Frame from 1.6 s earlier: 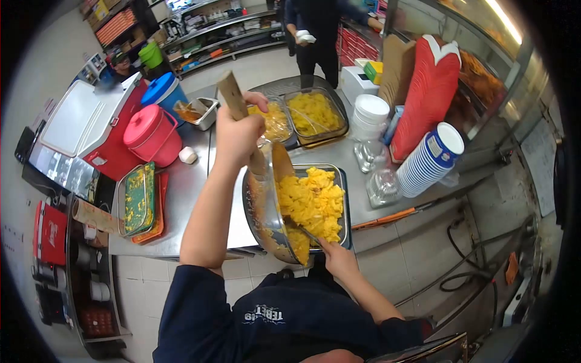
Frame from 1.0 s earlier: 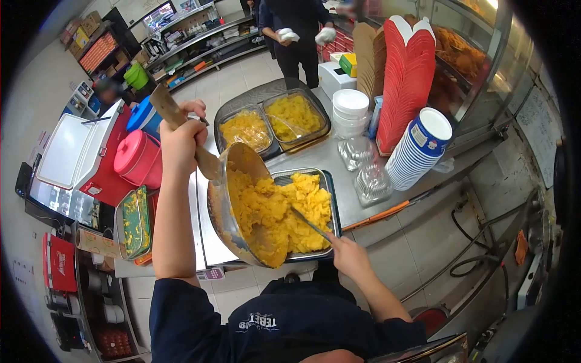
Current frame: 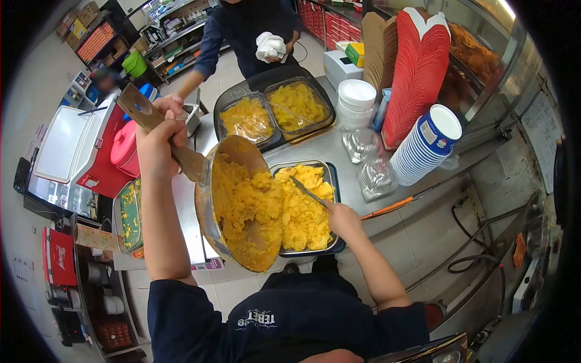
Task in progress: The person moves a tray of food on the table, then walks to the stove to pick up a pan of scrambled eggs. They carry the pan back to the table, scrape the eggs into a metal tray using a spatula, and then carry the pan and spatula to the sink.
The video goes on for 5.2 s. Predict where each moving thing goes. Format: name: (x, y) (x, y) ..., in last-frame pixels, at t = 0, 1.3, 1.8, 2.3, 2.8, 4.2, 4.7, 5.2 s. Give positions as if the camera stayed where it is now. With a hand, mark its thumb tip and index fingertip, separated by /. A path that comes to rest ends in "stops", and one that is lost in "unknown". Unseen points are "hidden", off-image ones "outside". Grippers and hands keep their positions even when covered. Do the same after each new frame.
frying pan with wooden handle: (236, 200) (232, 187) (248, 177) (269, 159) (272, 148) (289, 113) (294, 110) (298, 115)
gray-green spatula: (309, 193) (315, 214) (305, 166) (304, 166) (296, 188) (310, 175) (324, 159) (316, 150)
scrambled eggs: (280, 209) (275, 199) (280, 194) (293, 195) (298, 196) (301, 211) stops
left hand: (180, 122)/(178, 110) (172, 110)/(169, 99) (183, 106)/(179, 95) (201, 100)/(195, 91) (197, 95)/(192, 86) (226, 95)/(222, 84) (228, 98)/(224, 90) (218, 108)/(218, 98)
right hand: (337, 212)/(329, 199) (342, 229)/(334, 220) (340, 172)/(327, 166) (337, 178)/(328, 169) (336, 184)/(324, 179) (334, 184)/(328, 177) (344, 167)/(335, 161) (344, 158)/(338, 153)

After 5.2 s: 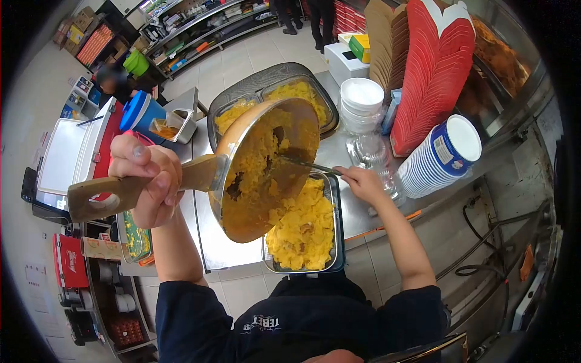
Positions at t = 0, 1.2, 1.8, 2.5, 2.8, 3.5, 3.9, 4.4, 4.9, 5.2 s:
frying pan with wooden handle: (261, 171) (220, 166) (150, 258) (166, 271) (182, 264) (195, 261) (197, 260) (199, 259) stops
gray-green spatula: (313, 166) (317, 203) (311, 225) (323, 242) (326, 240) (334, 239) (322, 243) (317, 236) (317, 243) (317, 243)
left hand: (160, 177)/(153, 170) (121, 186)/(107, 173) (88, 284)/(76, 276) (100, 288)/(90, 280) (111, 280)/(101, 272) (118, 285)/(108, 277) (122, 281)/(112, 272) (126, 277)/(117, 268) (125, 275)/(115, 264) (125, 271)/(115, 261)
right hand: (344, 175)/(338, 169) (358, 210)/(351, 202) (331, 248)/(333, 238) (349, 263)/(350, 255) (345, 254)/(342, 249) (360, 255)/(357, 250) (341, 254)/(336, 251) (339, 246)/(339, 239) (333, 251)/(328, 249) (334, 253)/(328, 250)

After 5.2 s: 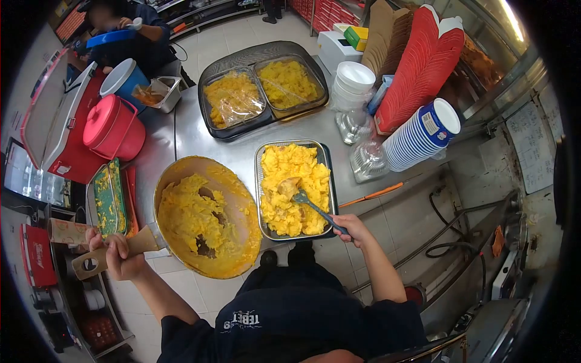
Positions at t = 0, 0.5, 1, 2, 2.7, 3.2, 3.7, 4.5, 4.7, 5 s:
frying pan with wooden handle: (206, 217) (197, 221) (192, 221) (194, 214) (188, 220) stops
gray-green spatula: (317, 209) (273, 202) (319, 176) (292, 184) (304, 195) (305, 199) (300, 206) (297, 215) (291, 217) (248, 231)
left hand: (109, 245)/(96, 231) (104, 250)/(93, 239) (112, 239)/(101, 230) (112, 223)/(101, 214) (109, 229)/(99, 220) (108, 229)/(98, 220) stops
right hand: (335, 217)/(327, 216) (310, 212)/(304, 204) (346, 190)/(345, 183) (313, 192)/(312, 190) (335, 210)/(333, 204) (334, 211)/(333, 206) (328, 218)/(326, 213) (316, 225)/(312, 223) (310, 226)/(305, 224) (285, 237)/(281, 230)

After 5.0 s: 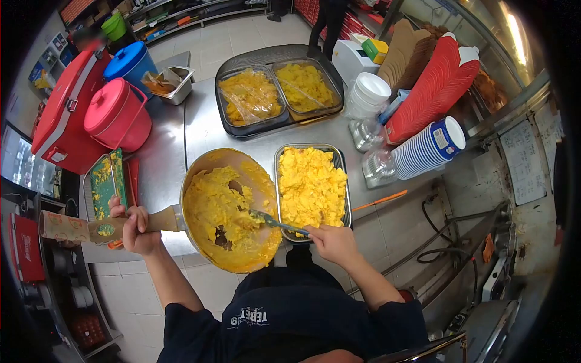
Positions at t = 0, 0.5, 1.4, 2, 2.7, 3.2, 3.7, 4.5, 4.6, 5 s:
frying pan with wooden handle: (230, 211) (231, 214) (231, 214) (230, 212) (233, 212) (235, 216) (192, 232) (298, 239) (215, 342) outside
gray-green spatula: (281, 225) (338, 225) (319, 215) (340, 230) (331, 191) (342, 181) (340, 213) (407, 219) (403, 320) outside
left hand: (132, 216)/(120, 203) (130, 219)/(120, 207) (131, 218)/(120, 206) (127, 217)/(118, 205) (129, 218)/(120, 206) (129, 228)/(117, 215) (92, 273)/(79, 267) (104, 287)/(75, 266) unknown
right hand: (319, 231)/(314, 224) (362, 242)/(360, 236) (339, 226)/(334, 224) (369, 238)/(366, 230) (351, 213)/(349, 205) (363, 206)/(360, 195) (346, 247)/(349, 232) (414, 255)/(415, 244) (399, 355)/(405, 347) outside

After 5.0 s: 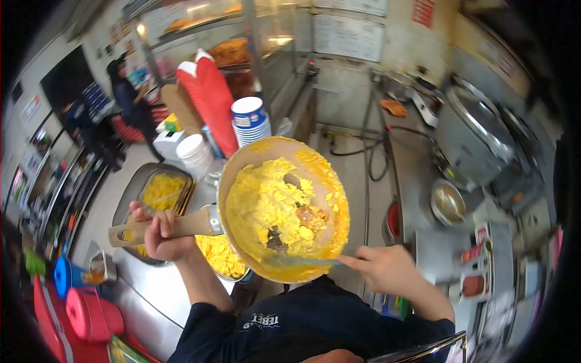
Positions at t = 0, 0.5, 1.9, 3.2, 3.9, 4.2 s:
frying pan with wooden handle: (282, 210) (264, 194) (252, 151) (256, 193) (361, 197) (478, 180)
gray-green spatula: (304, 261) (268, 224) (253, 201) (263, 252) (343, 271) (472, 257)
left hand: (154, 221)/(135, 203) (196, 129)/(195, 111) (283, 99)/(288, 90) (255, 131)/(258, 121) (351, 138)/(349, 130) (435, 121)/(428, 113)
right hand: (365, 270)/(345, 262) (278, 276)/(282, 259) (211, 221)/(224, 219) (238, 280)/(250, 279) (344, 303)/(352, 295) (482, 286)/(482, 278)

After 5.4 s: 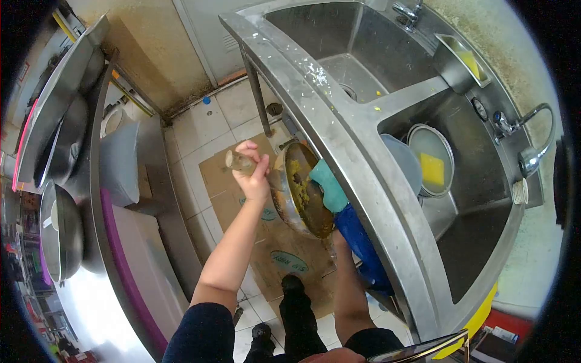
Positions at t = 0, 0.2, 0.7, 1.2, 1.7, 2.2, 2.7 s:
frying pan with wooden handle: (301, 191) (296, 189) outside hidden hidden hidden hidden
right hand: (337, 217)/(345, 209) (335, 216)/(340, 208) outside/(316, 357) unknown

